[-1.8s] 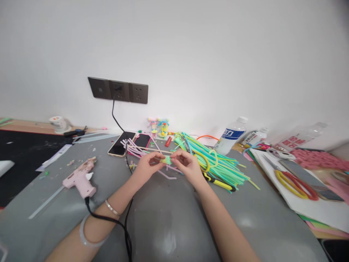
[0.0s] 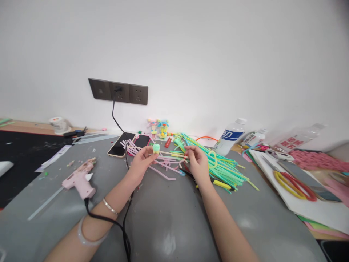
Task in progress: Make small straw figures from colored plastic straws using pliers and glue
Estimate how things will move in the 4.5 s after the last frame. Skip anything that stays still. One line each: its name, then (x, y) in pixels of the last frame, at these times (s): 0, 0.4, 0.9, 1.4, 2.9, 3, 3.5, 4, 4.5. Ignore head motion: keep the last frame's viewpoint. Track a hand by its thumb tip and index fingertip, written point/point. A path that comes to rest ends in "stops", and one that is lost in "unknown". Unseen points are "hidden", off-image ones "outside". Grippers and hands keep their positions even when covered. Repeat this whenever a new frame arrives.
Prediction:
small yellow and green straw figure: (156, 149) (174, 175) (169, 185) stops
light green straw: hidden hidden hidden (200, 142) (165, 177) (165, 178) (165, 180) (164, 180) (162, 177)
left hand: (159, 154)/(155, 151) (171, 181)/(171, 177) (171, 186)/(167, 185) (165, 167)/(165, 170) (160, 153)/(161, 153) (160, 154)/(160, 155) (162, 156)/(161, 154) (161, 154)/(157, 156) (157, 151)/(155, 153)
right hand: (189, 150)/(185, 149) (183, 158)/(177, 158) (178, 158)/(172, 158) (199, 143)/(198, 145) (174, 162)/(166, 171) (172, 164)/(164, 174) (168, 166)/(163, 177) (168, 169)/(163, 178) (168, 166)/(166, 176)

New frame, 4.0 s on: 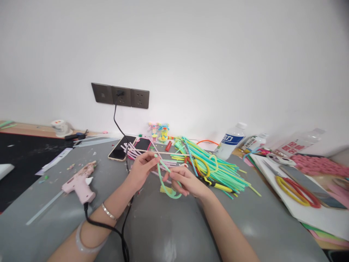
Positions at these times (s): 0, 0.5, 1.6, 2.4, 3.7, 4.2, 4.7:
light green straw: (165, 185) (163, 182) (167, 160) (169, 160) (172, 161) stops
yellow and black pliers: (217, 186) (217, 186) (240, 202) (192, 202) (204, 207) stops
left hand: (162, 158)/(158, 160) (158, 155)/(156, 157) (154, 152)/(151, 153) (156, 156)/(154, 156) (157, 158)/(156, 159) stops
right hand: (169, 173)/(164, 182) (169, 171)/(166, 180) (231, 203)/(223, 189) (198, 199)/(180, 193) (208, 203)/(191, 198) (212, 205)/(193, 200) (210, 203)/(193, 199)

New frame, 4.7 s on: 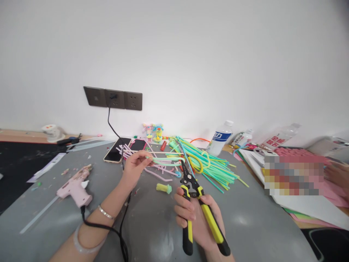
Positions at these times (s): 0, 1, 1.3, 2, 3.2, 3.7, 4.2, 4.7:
light green straw: (166, 160) (160, 154) (160, 155) (164, 155) (173, 154) (167, 156) (172, 153) (173, 154)
yellow and black pliers: (195, 199) (215, 196) (206, 183) (202, 179) stops
left hand: (151, 158)/(151, 159) (143, 149)/(141, 150) (145, 150)/(142, 152) (147, 151)/(145, 153) (156, 159)/(156, 160) (164, 175)/(164, 178) (156, 159)/(157, 162) (158, 160)/(156, 163)
right hand: (201, 196)/(186, 194) (214, 193)/(202, 188) (201, 185)/(205, 175) (161, 166)/(158, 160) (171, 150)/(168, 159) (164, 156)/(167, 168) (169, 152)/(166, 162) (170, 151)/(167, 161)

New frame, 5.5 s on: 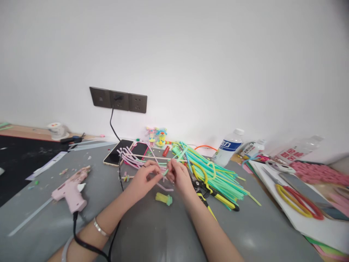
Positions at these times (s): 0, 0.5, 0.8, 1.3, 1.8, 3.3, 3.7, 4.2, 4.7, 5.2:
light green straw: (173, 162) (176, 161) (174, 162) (175, 162) (173, 163) (172, 162) (170, 162) (168, 162) (167, 164) (161, 178)
left hand: (163, 175)/(162, 179) (160, 169)/(159, 173) (163, 175)/(162, 178) (159, 168)/(158, 168) (162, 176)/(162, 178) (161, 173)/(161, 175) (161, 169)/(160, 173) (163, 182)/(160, 187) (163, 178)/(156, 184) (160, 165)/(157, 172)
right hand: (173, 158)/(170, 171) (173, 158)/(166, 170) (175, 159)/(168, 172) (177, 157)/(170, 166) (173, 159)/(169, 173) (170, 159)/(167, 170) (167, 162)/(163, 172) (162, 167)/(163, 180) (165, 164)/(163, 177) (155, 180)/(167, 195)

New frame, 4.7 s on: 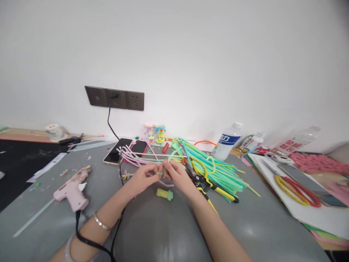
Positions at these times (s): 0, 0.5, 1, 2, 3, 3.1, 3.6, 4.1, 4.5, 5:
light green straw: (166, 161) (161, 174) (162, 170) (160, 178) (159, 178) (161, 179) (161, 170) (161, 159) (161, 158) (156, 158)
left hand: (163, 175)/(156, 180) (159, 162)/(157, 168) (160, 168)/(159, 173) (156, 161)/(157, 166) (158, 163)/(156, 168) (158, 163)/(157, 168) (160, 170)/(158, 175) (152, 160)/(147, 166) (152, 158)/(148, 165) (144, 154)/(144, 157)
right hand: (164, 160)/(163, 173) (155, 176)/(167, 190) (161, 168)/(164, 177) (158, 166)/(159, 173) (156, 168)/(158, 178) (157, 167)/(157, 175) (162, 170)/(160, 177) (173, 156)/(168, 157) (172, 156)/(169, 163) (163, 162)/(161, 167)

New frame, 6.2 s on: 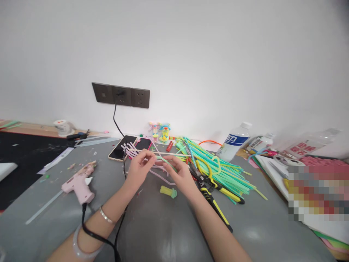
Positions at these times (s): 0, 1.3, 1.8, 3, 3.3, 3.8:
light green straw: (162, 159) (174, 179) (164, 168) (172, 186) (174, 189) (160, 182)
left hand: (156, 157)/(155, 162) (164, 168)/(162, 171) (162, 165)/(154, 172) (165, 166)/(164, 173) (166, 172)/(164, 177) (165, 163)/(161, 171)
right hand: (163, 163)/(162, 162) (166, 172)/(167, 174) (168, 167)/(165, 171) (167, 174)/(170, 179) (165, 178)/(169, 181) (163, 168)/(163, 173)

